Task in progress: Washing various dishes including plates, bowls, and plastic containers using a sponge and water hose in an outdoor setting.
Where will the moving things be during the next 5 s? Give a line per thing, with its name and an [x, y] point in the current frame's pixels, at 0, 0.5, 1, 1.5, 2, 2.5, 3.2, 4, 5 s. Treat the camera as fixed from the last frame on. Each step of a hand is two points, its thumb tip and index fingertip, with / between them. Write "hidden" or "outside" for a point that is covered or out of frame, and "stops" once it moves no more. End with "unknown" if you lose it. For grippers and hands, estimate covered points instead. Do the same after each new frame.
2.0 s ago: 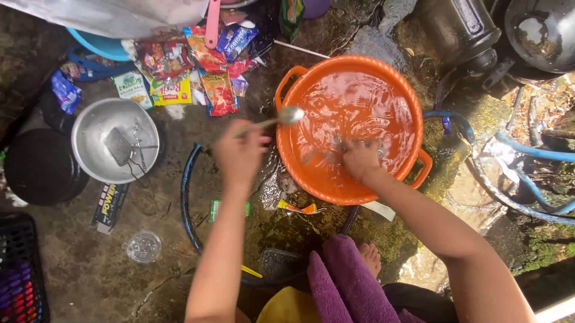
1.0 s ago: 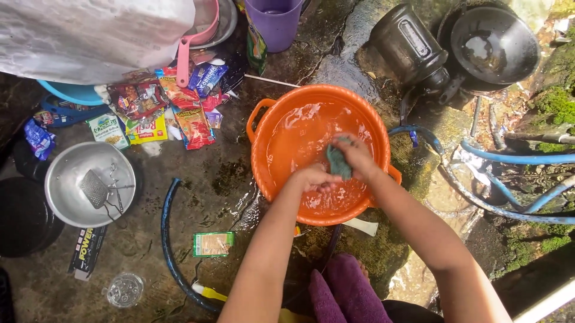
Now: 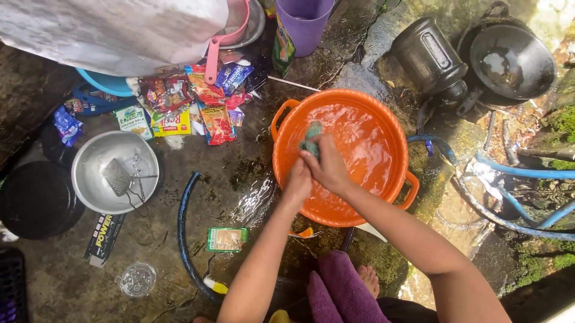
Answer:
metal spoon: [319, 162] [310, 171] [316, 153] [322, 155] [320, 163] [319, 166] [318, 169] [329, 142] [124, 171]
green scouring cloth: [311, 142] [329, 151] [345, 159] [338, 169] [351, 163] [314, 150] [340, 161] [326, 178] [339, 167]
left hand: [308, 160]/[310, 144] [311, 180]/[311, 165] [307, 173]/[314, 165] [317, 169]/[322, 172] [302, 170]/[311, 164] [311, 179]/[313, 184] [312, 183]/[314, 181] [316, 174]/[318, 183] [121, 167]/[114, 177]
right hand: [306, 145]/[314, 136] [313, 148]/[316, 147] [338, 144]/[339, 136] [319, 158]/[318, 151] [333, 161]/[340, 148] [313, 160]/[312, 154] [334, 140]/[332, 139] [312, 157]/[316, 166] [328, 175]/[336, 159]

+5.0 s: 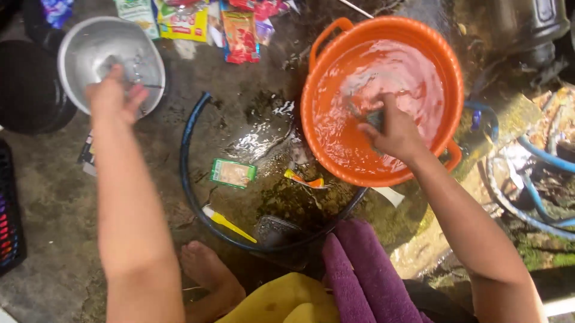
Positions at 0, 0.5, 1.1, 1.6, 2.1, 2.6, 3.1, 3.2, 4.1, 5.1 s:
green scouring cloth: [375, 118] [390, 158] [379, 137] [374, 109] [353, 104] [372, 102] [398, 103] [381, 144] [391, 84] [399, 97]
white plastic handle: [389, 195] [356, 150] [312, 91] [332, 76] [349, 94] [342, 97] [348, 99] [353, 97] [367, 133] [374, 118]
left hand: [117, 66]/[109, 78] [390, 214]/[402, 203] [322, 81]/[330, 85] [314, 43]/[332, 56] [339, 75]/[355, 84] [315, 80]/[347, 88] [322, 70]/[368, 90] [327, 72]/[377, 92] [349, 99]/[387, 126] [365, 135]/[368, 137]
right hand: [360, 125]/[373, 108] [376, 157]/[366, 141] [378, 134]/[380, 109] [361, 127]/[367, 115] [341, 120]/[348, 112] [362, 120]/[369, 121] [372, 131]/[372, 111] [370, 138]/[370, 120] [385, 90]/[394, 75] [365, 107]/[370, 99]

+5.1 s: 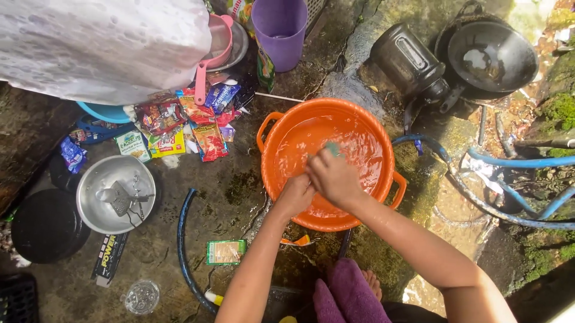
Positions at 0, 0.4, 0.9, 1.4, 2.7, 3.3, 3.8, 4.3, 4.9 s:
green scouring cloth: [332, 150] [336, 172] [296, 185] [298, 175] [307, 154] [178, 180] [207, 168] [270, 168] [340, 168]
white plastic handle: [316, 171] [317, 166] [274, 162] [275, 169] [105, 198] [124, 196] stops
aluminium bowl: [116, 195] [116, 195] [116, 195] [116, 195] [116, 195] [139, 193] [141, 204] [130, 197] [130, 197]
green and tan sachet: [226, 252] [226, 252] [226, 252] [226, 252] [226, 252] [226, 252] [226, 252] [242, 244] [301, 227]
orange and yellow wrapper: [296, 241] [296, 241] [296, 241] [296, 241] [296, 241] [296, 241] [296, 241] [296, 241] [307, 230]
left hand: [317, 186]/[322, 186] [323, 173]/[315, 176] [270, 153]/[280, 143] [264, 149]/[271, 165] [99, 206]/[87, 203] [177, 203]/[179, 202] [179, 217]/[183, 218] [228, 258]/[235, 234] [292, 233]/[292, 221]
right hand: [309, 164]/[311, 157] [339, 131]/[318, 146] [286, 201]/[277, 166] [303, 175]/[299, 171] [310, 178]/[307, 160] [173, 188]/[169, 173] [206, 170]/[206, 159] unknown

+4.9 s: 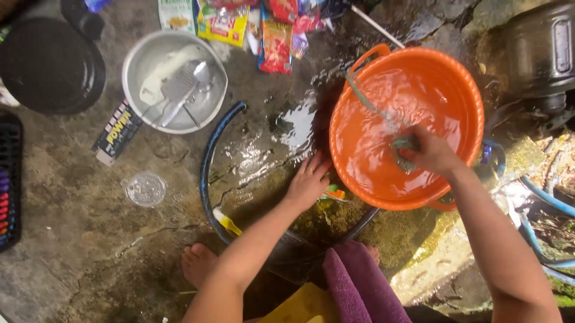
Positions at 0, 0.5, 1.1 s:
green scouring cloth: [403, 149] [403, 154] [378, 159]
green and tan sachet: [331, 189] [298, 128] [253, 45]
orange and yellow wrapper: [336, 195] [284, 65] hidden
left hand: [320, 192]/[325, 180] [280, 104]/[283, 77] [267, 240]/[275, 233]
right hand: [397, 154]/[403, 136] [395, 160]/[403, 140] [370, 180]/[380, 144]

